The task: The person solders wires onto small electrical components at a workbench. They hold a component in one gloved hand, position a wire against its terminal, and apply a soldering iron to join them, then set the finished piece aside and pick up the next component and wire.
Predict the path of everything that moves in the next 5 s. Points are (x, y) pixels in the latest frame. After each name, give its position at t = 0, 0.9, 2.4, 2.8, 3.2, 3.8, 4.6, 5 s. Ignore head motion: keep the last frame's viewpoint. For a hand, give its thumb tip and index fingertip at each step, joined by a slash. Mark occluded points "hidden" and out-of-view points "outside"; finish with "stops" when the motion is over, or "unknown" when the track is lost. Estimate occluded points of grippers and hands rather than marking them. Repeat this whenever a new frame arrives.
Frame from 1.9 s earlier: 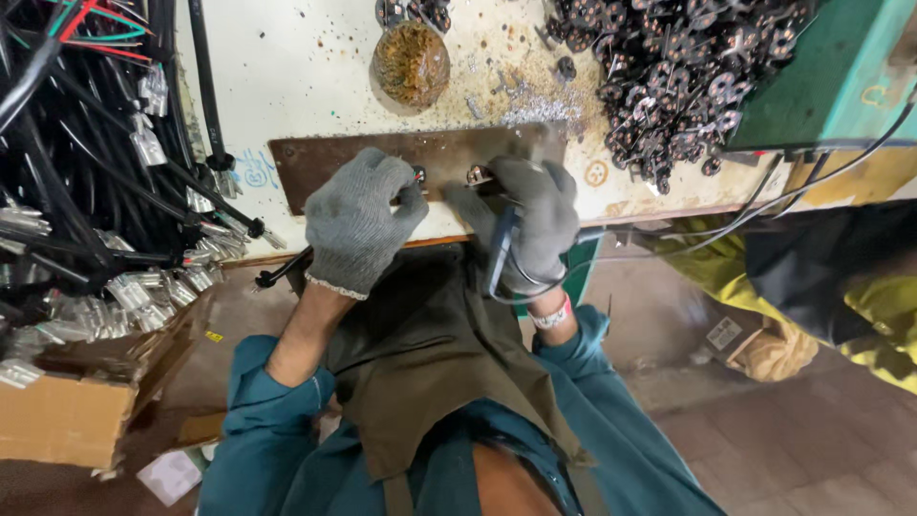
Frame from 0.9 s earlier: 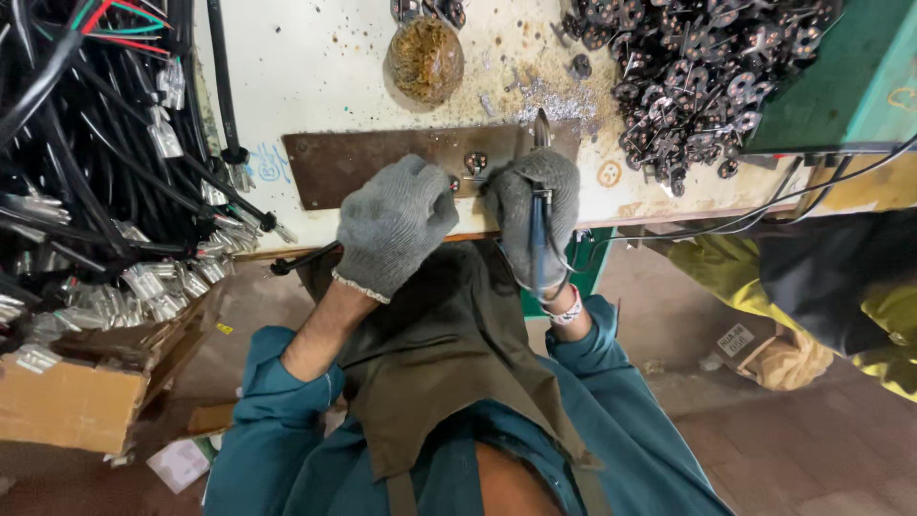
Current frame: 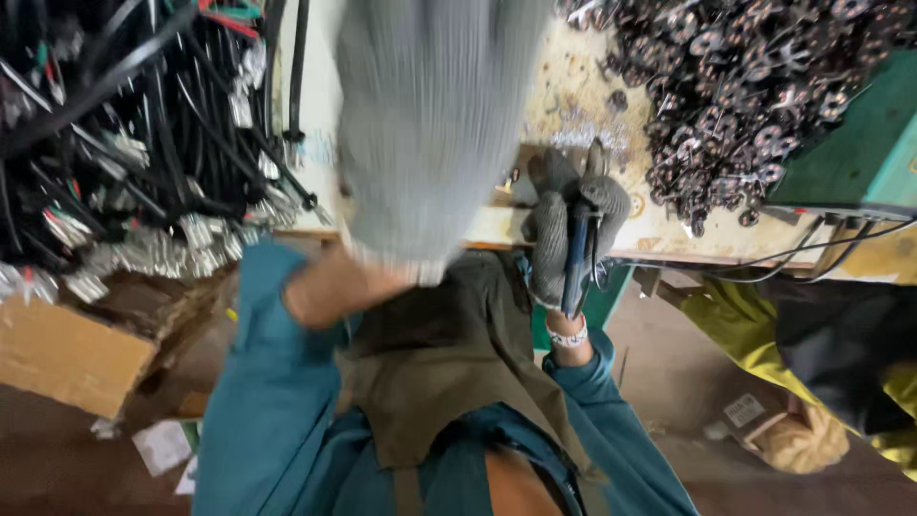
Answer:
blue-handled soldering iron: (583, 222) (545, 305) (545, 271) (544, 272) (529, 269) (549, 256) (536, 236) (541, 230)
black cable with colored wires: hidden (446, 216) (453, 249) (450, 250) (441, 255) (445, 253) (424, 138) (421, 203)
left hand: (508, 153)/(523, 72) (492, 264)/(503, 246) (454, 254)/(456, 238) (456, 254)/(450, 238) (461, 262)/(458, 244) (463, 255)/(462, 246) (447, 121)/(436, 120) (457, 194)/(450, 188)
right hand: (549, 199)/(584, 190) (525, 269)/(527, 247) (481, 256)/(502, 242) (477, 256)/(480, 245) (473, 255)/(486, 239) (489, 262)/(506, 232) (495, 208)/(538, 201) (502, 211)/(537, 197)

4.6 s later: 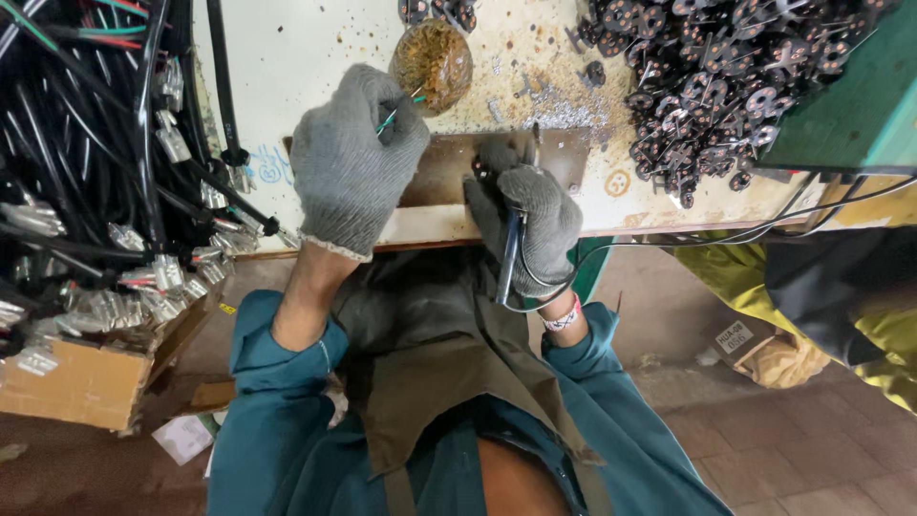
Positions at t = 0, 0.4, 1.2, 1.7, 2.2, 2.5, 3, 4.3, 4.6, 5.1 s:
blue-handled soldering iron: (517, 218) (523, 208) (526, 248) (512, 254) (518, 250) (522, 243) (516, 247) (538, 203) (523, 232) (530, 240)
black cable with colored wires: (384, 126) (390, 199) (438, 189) (443, 195) hidden hidden hidden (436, 202) stops
small round black component: (481, 168) (476, 169) (465, 169) (465, 169) (465, 169) (465, 169) (465, 169) (455, 182) (450, 176) (455, 170)
left hand: (407, 104)/(394, 105) (428, 184)/(420, 178) (451, 190)/(447, 175) (462, 192)/(455, 178) (464, 185)/(460, 174) (467, 197)/(461, 172) (464, 195)/(460, 181) (450, 209)/(446, 189) (450, 185)/(438, 182) (455, 187)/(435, 184)
right hand: (472, 190)/(516, 182) (479, 190)/(514, 175) (494, 233)/(504, 218) (488, 228)/(493, 220) (493, 224)/(502, 215) (493, 227)/(501, 211) (489, 228)/(499, 216) (491, 172)/(500, 148) (474, 204)/(491, 190) (468, 226)/(504, 210)

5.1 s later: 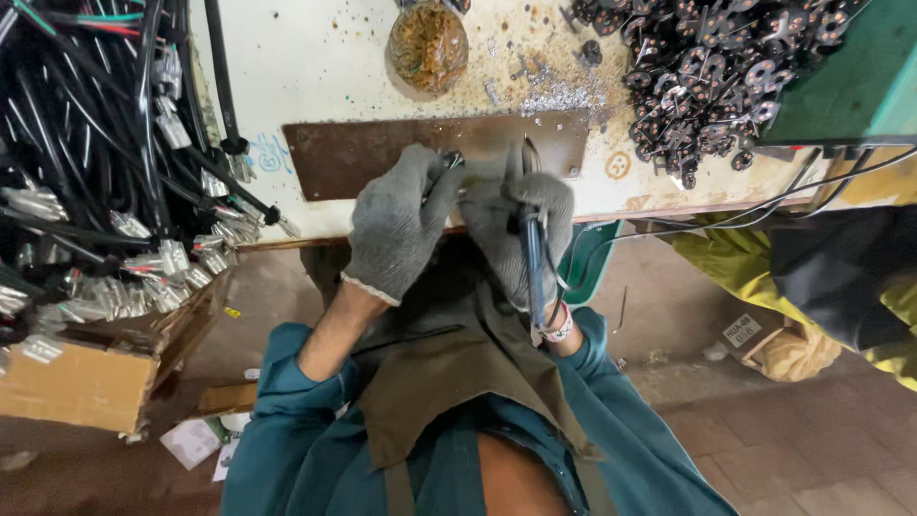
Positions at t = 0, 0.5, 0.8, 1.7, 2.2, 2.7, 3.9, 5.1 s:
blue-handled soldering iron: (532, 229) (530, 228) (538, 212) (561, 215) (543, 222) (500, 221) (512, 207) (507, 250)
black cable with colored wires: (428, 192) (432, 208) (430, 210) (378, 73) (384, 143) (451, 202) (453, 174) (457, 171)
small round black component: (454, 159) (453, 183) (458, 178) (353, 36) (393, 99) (462, 182) (469, 171) (462, 167)
left hand: (454, 178)/(435, 175) (445, 213)/(443, 192) (448, 208)/(448, 196) (384, 85)/(372, 87) (405, 131)/(397, 130) (447, 205)/(445, 193) (451, 176)/(445, 162) (458, 183)/(454, 167)
right hand: (469, 217)/(505, 200) (473, 208)/(487, 200) (474, 207)/(513, 176) (509, 191)/(556, 179) (488, 194)/(507, 187) (462, 209)/(485, 190) (460, 191)/(493, 170) (484, 227)/(488, 219)

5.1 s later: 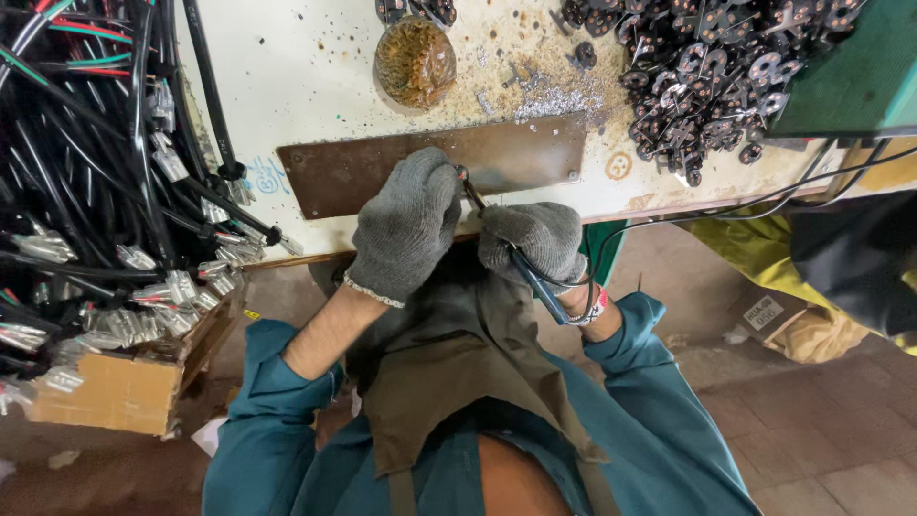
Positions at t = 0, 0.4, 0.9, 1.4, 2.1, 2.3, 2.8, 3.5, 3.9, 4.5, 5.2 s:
blue-handled soldering iron: (512, 251) (520, 243) (513, 245) (514, 245) (593, 135) (556, 138) (506, 198) (550, 233) (517, 180) (590, 173) (556, 188)
black cable with colored wires: (457, 175) (402, 211) (334, 257) (333, 257) (340, 250) (341, 250) (342, 252) (342, 255) (341, 256) hidden hidden
small round black component: (583, 54) (583, 54) (583, 54) (583, 54) (516, 93) (500, 102) (496, 126) (492, 153) (483, 154) stops
left hand: (458, 187)/(453, 172) (458, 181)/(452, 169) (453, 193)/(450, 170) (450, 192)/(447, 174) (460, 182)/(452, 166) (461, 182)/(452, 167) (462, 184)/(456, 168) (463, 185)/(456, 169) (455, 195)/(455, 173) (394, 167)/(386, 113) (333, 247)/(318, 211)
right hand: (487, 229)/(491, 221) (496, 218)/(498, 213) (492, 222)/(489, 213) (482, 225)/(490, 212) (552, 79)/(584, 74) (514, 101)/(541, 86) (497, 153)/(489, 125) (508, 203)/(529, 196) (471, 173)/(511, 147) (545, 152)/(597, 130) (520, 162)/(556, 150)

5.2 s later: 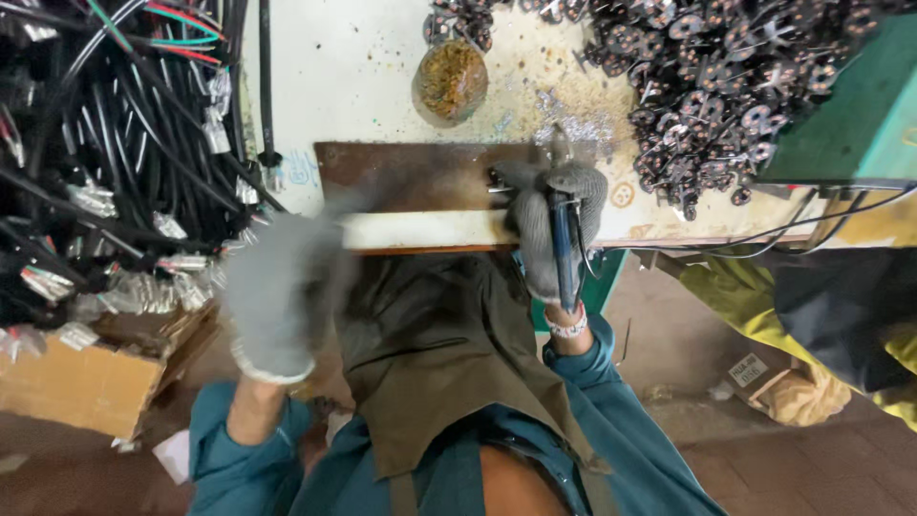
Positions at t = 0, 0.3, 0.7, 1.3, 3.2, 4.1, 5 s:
blue-handled soldering iron: (562, 215) (516, 263) (539, 243) (540, 265) (565, 236) (542, 260) (537, 261)
black cable with colored wires: (358, 198) (436, 252) (446, 242) (452, 250) hidden hidden hidden
black cable with colored wires: hidden hidden hidden hidden hidden (426, 276) (435, 241)
left hand: (349, 245)/(341, 209) (433, 269)/(429, 253) (440, 251)/(437, 241) (452, 254)/(452, 237) (118, 166)/outside (440, 282)/(444, 259) (446, 253)/(443, 232)
right hand: (530, 189)/(565, 180) (487, 225)/(507, 222) (484, 238)/(508, 210) (476, 249)/(493, 245) (522, 218)/(526, 212) (481, 239)/(497, 222) (476, 250)/(490, 239)

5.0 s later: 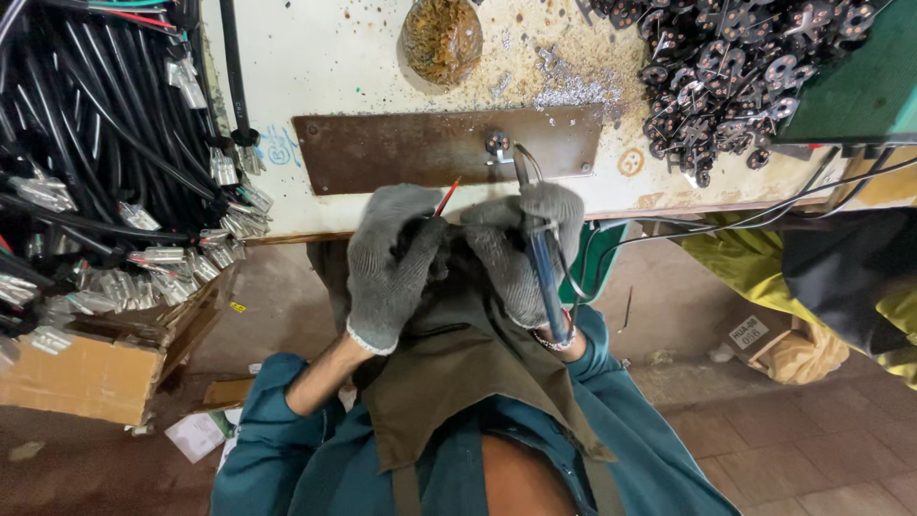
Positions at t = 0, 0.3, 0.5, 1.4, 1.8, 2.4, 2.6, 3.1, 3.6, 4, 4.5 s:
blue-handled soldering iron: (539, 236) (523, 237) (537, 224) (531, 206) (524, 207) (533, 242) (530, 239) (532, 241) (538, 233) (518, 239) (539, 229)
small round black component: (496, 143) (496, 143) (496, 143) (492, 163) (475, 164) stops
black cable with colored wires: (430, 219) (441, 230) (443, 234) (306, 215) (411, 184) (337, 244) stops
left hand: (442, 232)/(438, 209) (447, 238)/(444, 226) (448, 242)/(449, 229) (429, 71)/(416, 68) (441, 175)/(432, 168) (461, 184)/(457, 164) (464, 184)/(461, 162) stops
right hand: (474, 227)/(488, 214) (461, 229)/(482, 205) (467, 241)/(480, 211) (482, 190)/(529, 171) (477, 183)/(510, 165) (512, 228)/(516, 212) (500, 223)/(509, 209) (497, 208)/(505, 202) (509, 217)/(512, 198) (494, 208)/(498, 207) (502, 209)/(513, 183)

